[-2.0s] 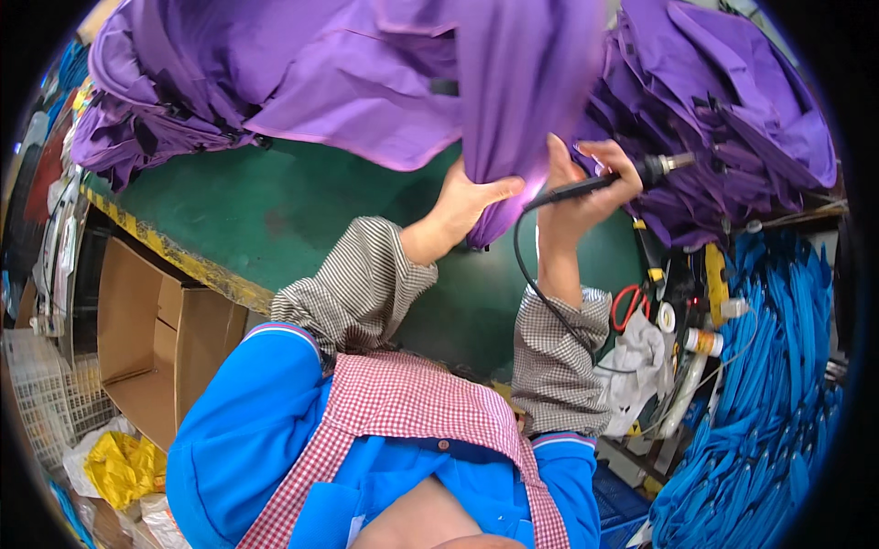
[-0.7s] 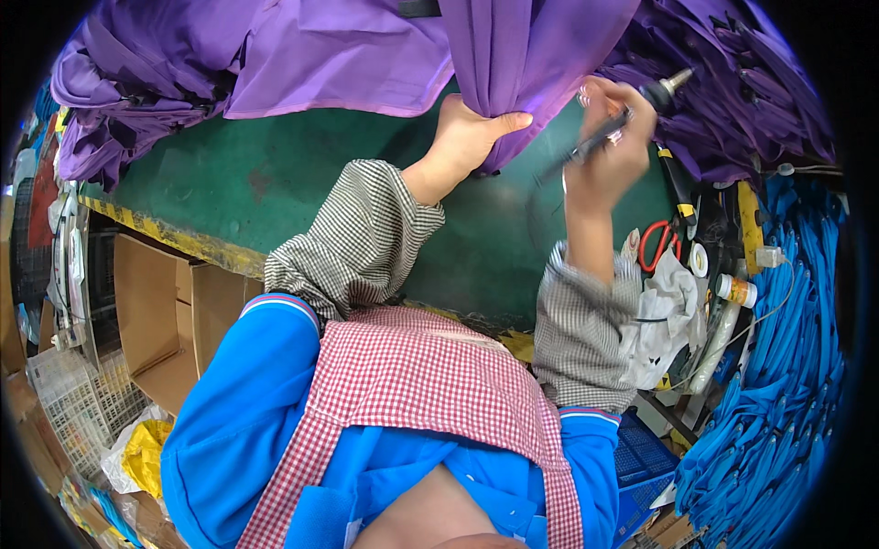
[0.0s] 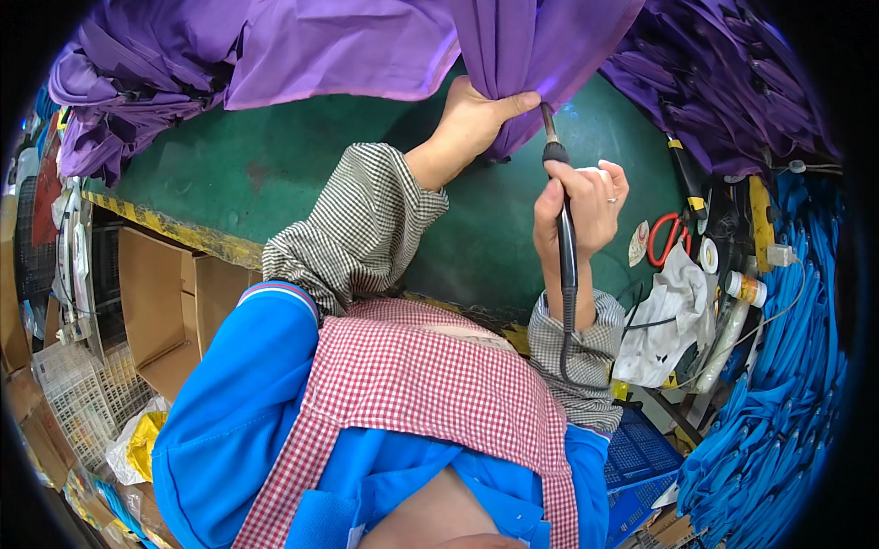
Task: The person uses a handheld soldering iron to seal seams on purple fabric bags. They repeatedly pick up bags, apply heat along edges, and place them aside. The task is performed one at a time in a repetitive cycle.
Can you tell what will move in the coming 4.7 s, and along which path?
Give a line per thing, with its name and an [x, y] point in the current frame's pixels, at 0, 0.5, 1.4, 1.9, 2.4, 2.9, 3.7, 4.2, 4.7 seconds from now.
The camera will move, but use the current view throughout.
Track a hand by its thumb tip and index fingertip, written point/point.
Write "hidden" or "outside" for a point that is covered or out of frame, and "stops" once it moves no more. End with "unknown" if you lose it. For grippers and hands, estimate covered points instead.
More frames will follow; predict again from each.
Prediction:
black soldering iron: [559, 185] [574, 152] [555, 215] [618, 51] hidden [645, 8] [627, 194] [601, 223] [679, 169]
purple bag with bear print: [474, 52] [486, 46] [488, 52] outside [515, 13] outside [610, 42] [599, 45] [602, 38]
left hand: [538, 99]/[527, 79] [531, 83]/[524, 52] [554, 93]/[543, 55] [523, 194]/[537, 151] unknown
right hand: [560, 186]/[561, 174] [534, 111]/[588, 103] [547, 217]/[543, 205] [586, 66]/[593, 60] unknown

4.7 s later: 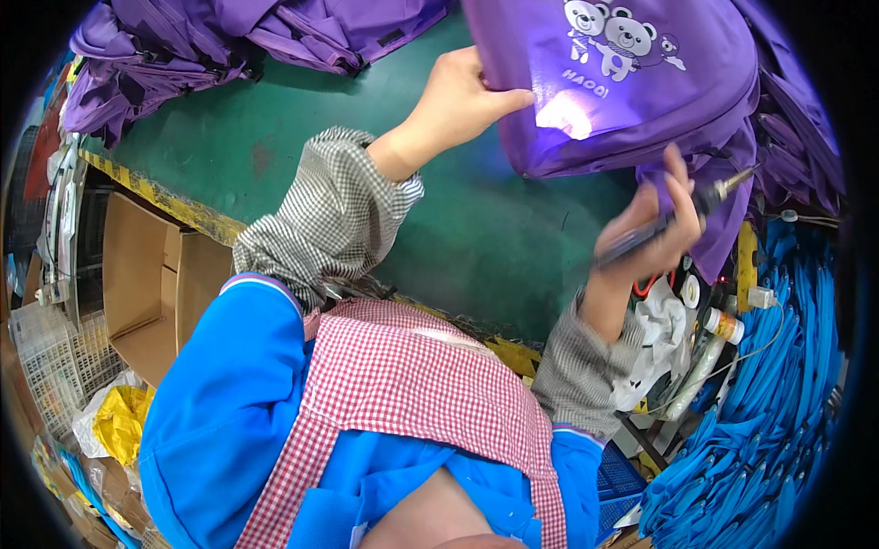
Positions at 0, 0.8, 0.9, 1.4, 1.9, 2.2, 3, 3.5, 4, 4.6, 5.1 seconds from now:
black soldering iron: [680, 213] [670, 314] [693, 337] [691, 390] [700, 325] [684, 283] [687, 194] [678, 119] [674, 113] [570, 226] [582, 192]
purple bag with bear print: [632, 82] [692, 111] [705, 102] hidden hidden hidden hidden hidden hidden hidden hidden
purple bag with bear print: hidden outside outside outside outside outside outside outside [522, 32] [528, 58] [566, 68]
left hand: [540, 103]/[530, 79] [607, 139]/[603, 86] [595, 178]/[596, 121] unknown
right hand: [644, 192]/[673, 181] [672, 374]/[667, 324] [692, 394]/[691, 345] [684, 417]/[691, 393] [694, 375]/[692, 342] [693, 325]/[692, 294] [663, 205]/[666, 169] [609, 75]/[652, 103] [616, 76]/[652, 87] [567, 223]/[563, 216] [553, 144]/[612, 146]

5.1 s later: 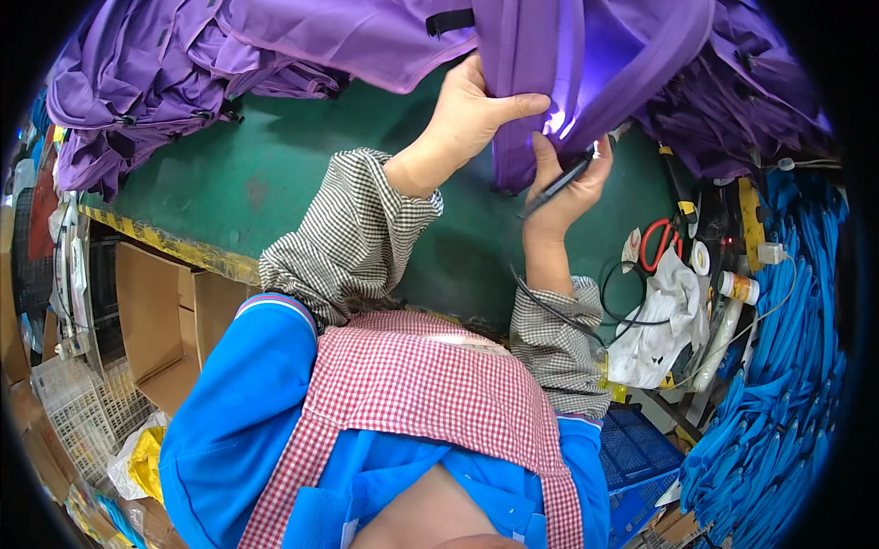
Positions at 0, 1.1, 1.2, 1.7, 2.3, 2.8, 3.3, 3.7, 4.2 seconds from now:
black soldering iron: [570, 176] [567, 214] [658, 256] hidden [667, 74] [625, 16] [625, 26] [536, 233] [621, 241]
purple bag with bear print: [529, 58] [548, 66] [549, 54] [540, 82] [561, 46] [604, 54] [615, 69] [617, 82] [620, 75]
left hand: [547, 101]/[536, 66] [571, 126]/[562, 94] [567, 134]/[563, 99] unknown
right hand: [533, 134]/[592, 124] [564, 209]/[559, 199] [607, 209]/[614, 198] unknown

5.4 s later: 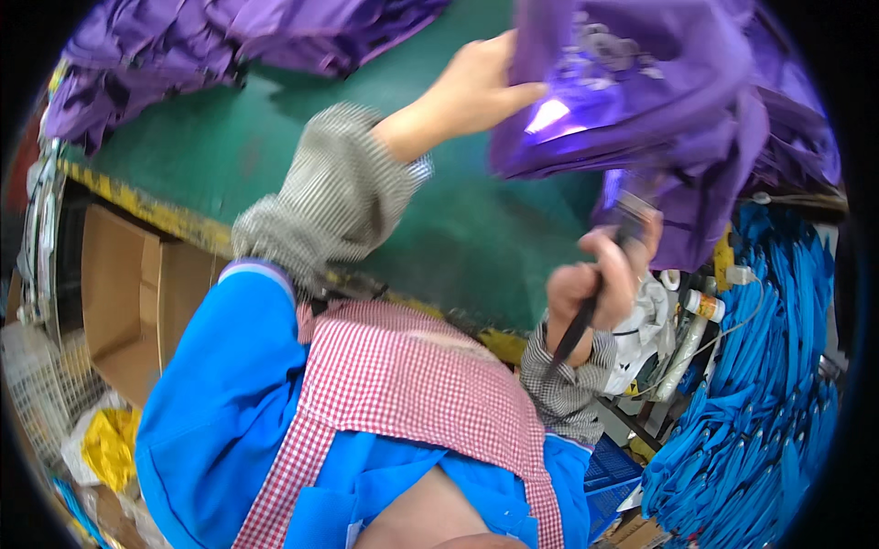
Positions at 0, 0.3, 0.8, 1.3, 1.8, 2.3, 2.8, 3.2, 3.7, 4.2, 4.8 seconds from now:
black soldering iron: [614, 254] [689, 223] [684, 314] [621, 251] [584, 207] [577, 234] [571, 246] [567, 229] [569, 237] [541, 94] [504, 31]
purple bag with bear print: [639, 96] [651, 78] [775, 68] [741, 29] stops
purple bag with bear print: [330, 27] [330, 27] [330, 27] [330, 27] [330, 27] [330, 27] [330, 27] [330, 27] [330, 27] outside hidden
small LED headlamp: hidden hidden [511, 86] [511, 86] [511, 86] [511, 86] [511, 86] [511, 86] [511, 86] [511, 81] [414, 27]
left hand: [544, 92]/[534, 59] [568, 116]/[567, 86] [802, 144]/[795, 137] [566, 174]/[588, 155] [323, 301]/[324, 302] [302, 252]/[305, 256] [266, 242]/[269, 246] [249, 234]/[252, 237] [243, 254]/[244, 258] [299, 60]/[285, 35] unknown
right hand: [591, 215]/[594, 209] [640, 203]/[669, 202] [674, 301]/[675, 305] [594, 232]/[610, 246] [551, 208]/[566, 207] [550, 233]/[564, 228] [545, 241]/[559, 230] [539, 228]/[555, 217] [537, 228]/[557, 221] [505, 84]/[531, 75] [452, 20]/[488, 9]

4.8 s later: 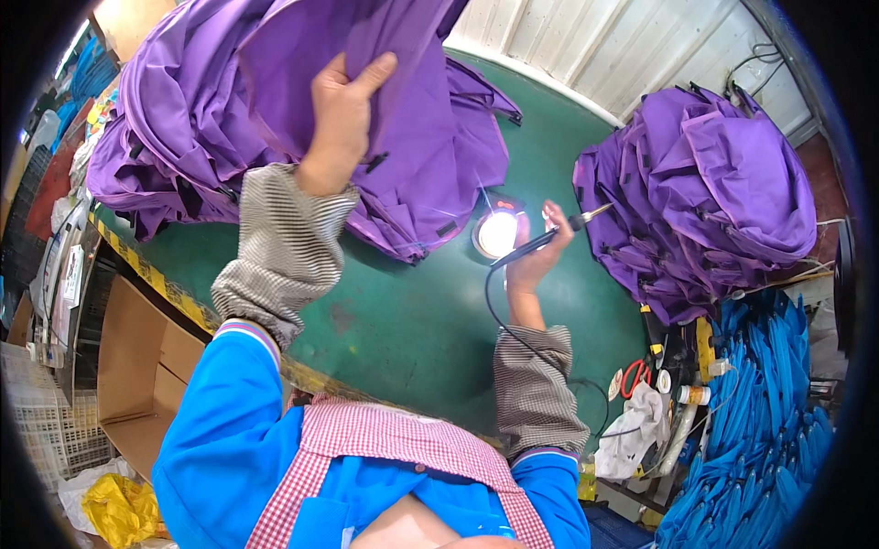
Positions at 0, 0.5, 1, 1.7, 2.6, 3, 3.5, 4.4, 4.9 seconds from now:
black soldering iron: [556, 232] [574, 257] [574, 243] [557, 247] [503, 341] [529, 312] [521, 312] [504, 345] [609, 279]
purple bag with bear print: [350, 69] [408, 72] [465, 162] [447, 201] [439, 223] [453, 229] [476, 237] [493, 231] [531, 197]
left hand: [394, 57]/[393, 54] [449, 93]/[445, 86] [486, 255]/[480, 231] [479, 263]/[483, 242] [500, 265]/[496, 243] [494, 246]/[495, 222] [509, 268]/[511, 242] [511, 269]/[512, 236] [447, 290]/[475, 271]
right hand: [517, 216]/[546, 212] [538, 246]/[560, 247] [525, 223]/[557, 233] [509, 230]/[549, 233] [500, 335]/[498, 331] [510, 297]/[548, 281] [505, 279]/[538, 279] [504, 347]/[500, 335] [581, 252]/[578, 256]

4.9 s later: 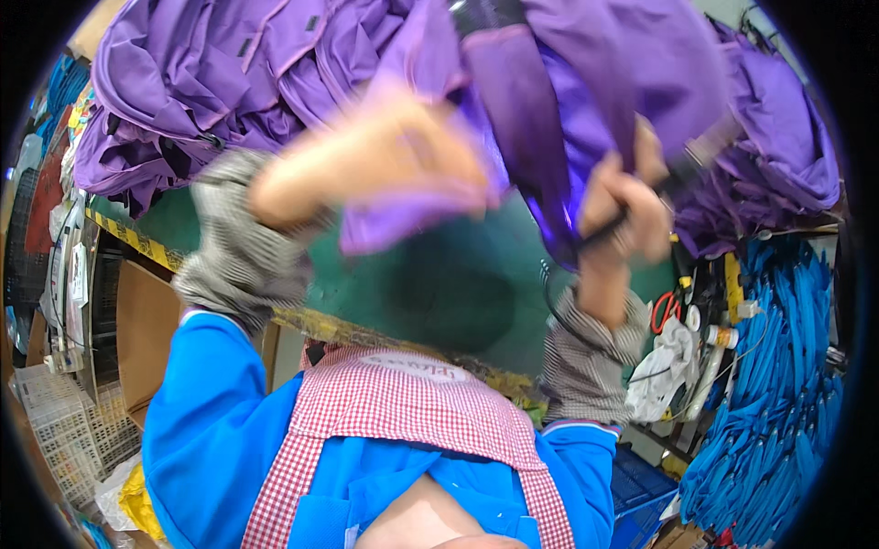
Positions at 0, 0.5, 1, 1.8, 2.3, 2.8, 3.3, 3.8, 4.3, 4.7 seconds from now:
black soldering iron: [652, 189] [809, 373] [618, 117] [617, 162] [514, 280] [613, 192] [523, 282] [601, 305] [669, 335] [635, 295]
purple bag with bear print: [549, 103] [560, 96] [517, 119] [543, 150] [562, 169] [536, 156] [575, 157] [568, 161] [633, 113] [579, 58]
right hand: [617, 158]/[615, 161] [831, 278]/[837, 293] [576, 105]/[591, 93] [570, 133]/[602, 121] [509, 275]/[504, 269] [563, 166]/[594, 160] [522, 288]/[521, 271] [578, 293]/[584, 274] [652, 323]/[657, 315] [610, 280]/[619, 285]

